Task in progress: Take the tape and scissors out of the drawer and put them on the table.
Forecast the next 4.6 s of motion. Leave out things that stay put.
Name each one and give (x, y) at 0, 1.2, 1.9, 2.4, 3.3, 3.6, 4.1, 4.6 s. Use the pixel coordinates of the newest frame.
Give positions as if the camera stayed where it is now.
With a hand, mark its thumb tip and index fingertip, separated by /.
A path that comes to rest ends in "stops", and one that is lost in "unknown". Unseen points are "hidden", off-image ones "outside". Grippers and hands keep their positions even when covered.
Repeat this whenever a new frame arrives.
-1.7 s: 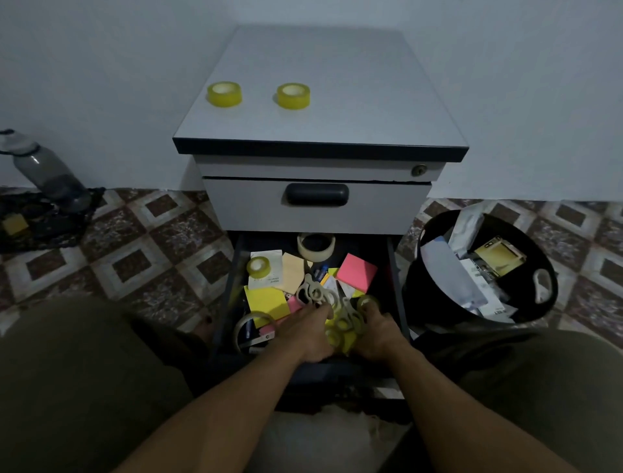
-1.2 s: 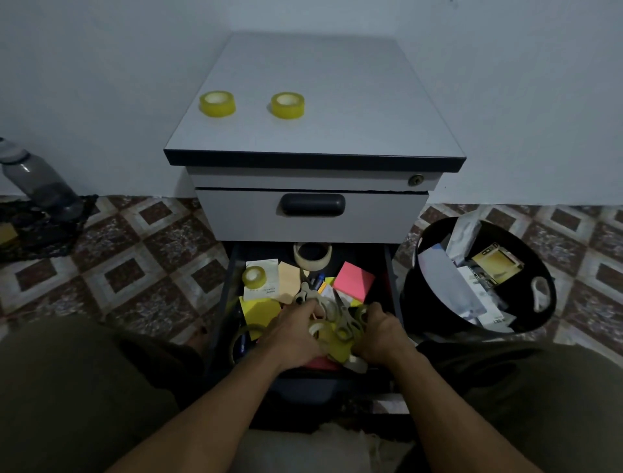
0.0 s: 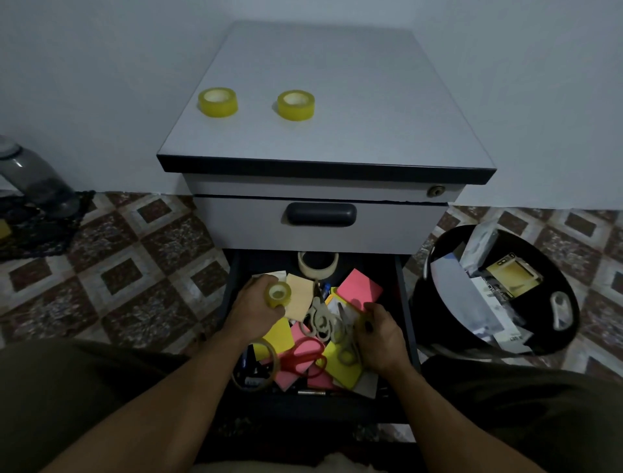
wide yellow tape roll: (278, 294) (276, 299) (277, 301) (280, 292) (198, 64) (217, 43) (223, 67) (218, 70)
wide yellow tape roll: (366, 325) (366, 319) (362, 323) (362, 314) (353, 97) (307, 56) (297, 76) (293, 79)
left hand: (281, 311)/(279, 286) (280, 314)/(278, 287) (282, 317)/(279, 288) (288, 309)/(285, 276) (229, 97)/(209, 46) (232, 60)/(219, 28) (236, 81)/(224, 53) (235, 84)/(218, 56)
right hand: (359, 323)/(363, 307) (365, 329)/(365, 308) (358, 339)/(364, 304) (351, 330)/(361, 288) (334, 118)/(348, 56) (295, 64)/(308, 28) (287, 78)/(298, 54) (277, 82)/(290, 58)

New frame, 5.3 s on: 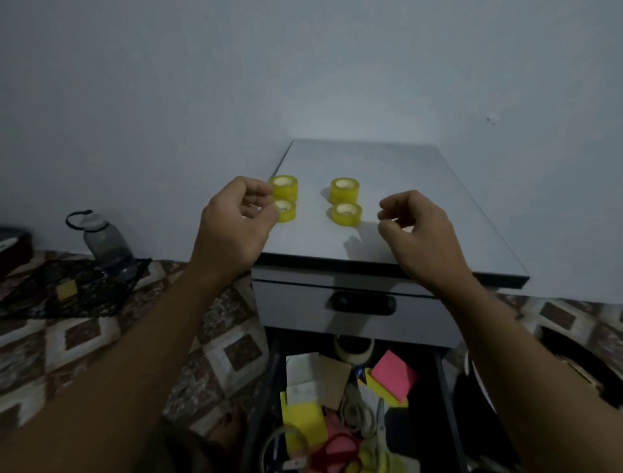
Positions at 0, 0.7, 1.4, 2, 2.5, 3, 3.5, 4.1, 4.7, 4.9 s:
large thin clear tape roll: (284, 450) hidden hidden (310, 409) (311, 387) (286, 230) (281, 150) (299, 175) (295, 183) (295, 184)
cream masking tape roll: (353, 349) (353, 349) (353, 349) (375, 366) (384, 392) (408, 239) (362, 148) (339, 169) (339, 179) (339, 181)
left hand: (275, 204)/(271, 193) (337, 449)/(313, 383) (326, 466)/(315, 399) (343, 437)/(316, 385) (339, 409)/(319, 353) (325, 256)/(304, 203) (311, 149)/(294, 132) (314, 187)/(302, 167) (315, 196)/(297, 172) (316, 196)/(296, 173)
right hand: (385, 220)/(382, 206) (385, 378)/(388, 364) (358, 378)/(352, 349) (382, 393)/(377, 372) (387, 434)/(393, 428) (408, 273)/(422, 271) (371, 145)/(370, 155) (337, 169)/(342, 172) (342, 181)/(346, 183) (343, 183)/(346, 186)

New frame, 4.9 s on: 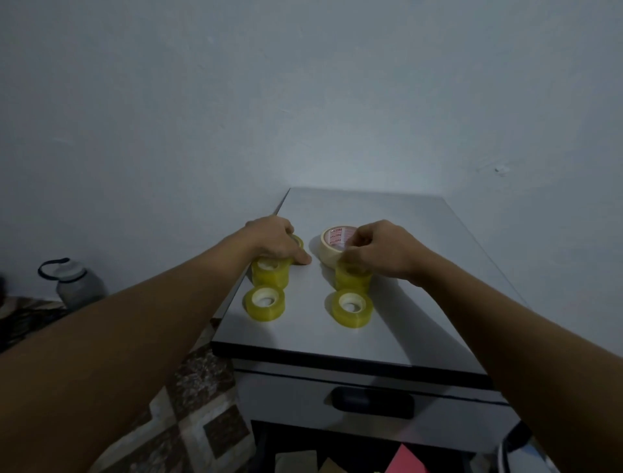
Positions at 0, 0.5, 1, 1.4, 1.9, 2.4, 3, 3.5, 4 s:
large thin clear tape roll: (290, 244) (285, 251) (277, 247) stops
red-handled scissors: outside outside outside outside outside outside outside outside (403, 423)
cream-handled scissors: outside outside outside outside outside outside outside outside (548, 414)
left hand: (314, 260)/(291, 229) (308, 234)/(287, 215) (274, 222)/(264, 207) (286, 342)/(280, 313) outside outside outside outside outside/(435, 345)
right hand: (345, 249)/(349, 251) (345, 248)/(352, 242) (374, 236)/(377, 226) (444, 356)/(436, 337) outside outside outside outside outside/(580, 427)

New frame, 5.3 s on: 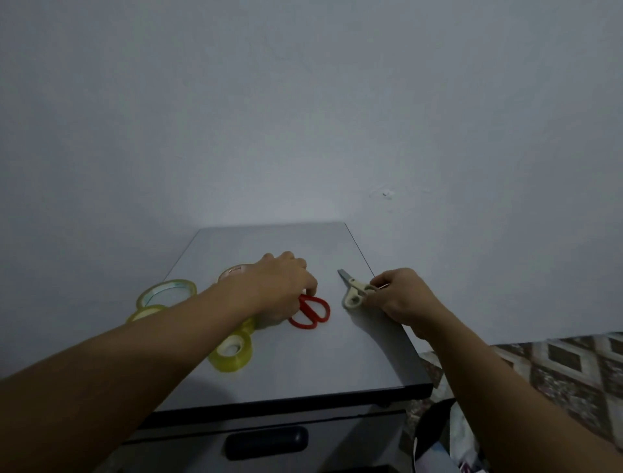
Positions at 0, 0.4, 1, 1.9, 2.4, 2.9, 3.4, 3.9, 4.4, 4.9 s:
cream-handled scissors: (356, 290) (352, 297) (348, 302) stops
cream-handled scissors: outside outside outside outside outside outside outside outside (244, 346) (300, 281)
cream-handled scissors: outside outside outside outside outside outside outside outside (380, 350) (360, 294)
left hand: (299, 294)/(317, 286) (299, 299)/(323, 288) (243, 330)/(254, 315) outside outside outside outside outside (268, 367)/(256, 369) (326, 303)/(324, 307)
right hand: (366, 297)/(365, 295) (359, 302)/(370, 305) (369, 330)/(363, 315) outside outside outside outside outside (407, 355)/(392, 333) (381, 293)/(371, 285)

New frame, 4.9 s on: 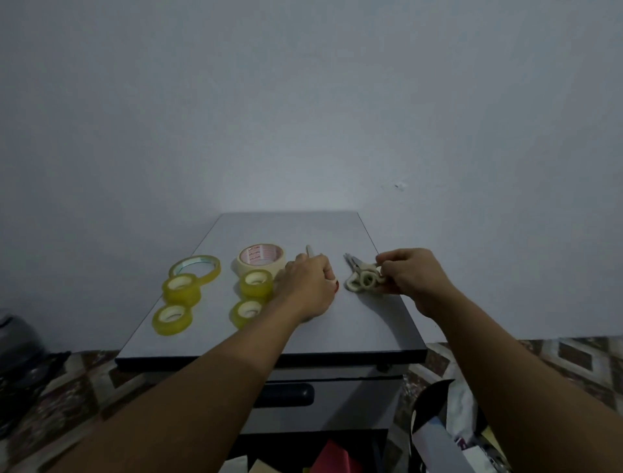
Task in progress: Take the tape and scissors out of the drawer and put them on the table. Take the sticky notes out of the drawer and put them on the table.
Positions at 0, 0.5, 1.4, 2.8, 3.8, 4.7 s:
cream-handled scissors: (311, 258) (321, 273) hidden (324, 273) stops
white-topped stack of sticky notes: (235, 465) (235, 465) (235, 465) (235, 465) (235, 465) outside
left hand: (335, 279)/(333, 282) (337, 284)/(332, 278) (178, 274)/(183, 264) (223, 437)/(226, 436) outside outside
right hand: (385, 272)/(377, 266) (372, 277)/(369, 266) (280, 266)/(280, 250) (309, 402)/(300, 393) outside outside

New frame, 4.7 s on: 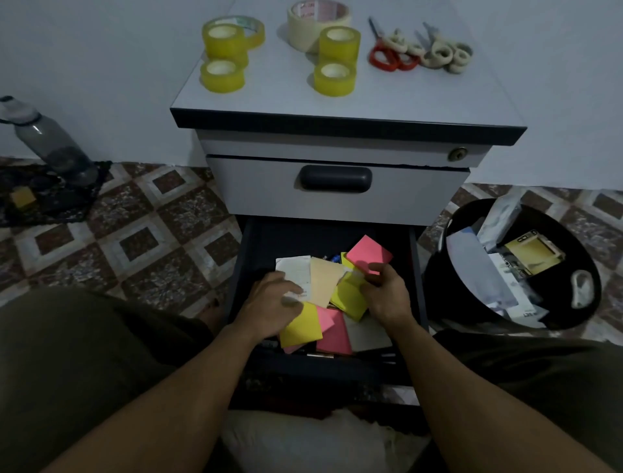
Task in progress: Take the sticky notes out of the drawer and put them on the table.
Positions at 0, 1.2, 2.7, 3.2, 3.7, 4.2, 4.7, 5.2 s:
white-topped stack of sticky notes: (294, 277) (321, 283) (295, 309) (293, 313) (293, 300) (309, 265) (395, 117) (394, 94)
yellow stack of sticky notes: (351, 295) (347, 295) (360, 339) (357, 340) (363, 318) (411, 291) (605, 78) (532, 68)
left hand: (298, 304)/(301, 287) (314, 289)/(306, 261) (279, 314)/(283, 278) (277, 318)/(282, 281) (278, 307)/(283, 270) (287, 272)/(295, 235) (376, 106)/(390, 59) (409, 60)/(385, 19)
right hand: (364, 287)/(365, 272) (358, 295)/(353, 272) (368, 338)/(356, 312) (368, 341)/(351, 312) (375, 311)/(364, 295) (419, 269)/(400, 255) (565, 103)/(530, 72) (525, 81)/(524, 73)

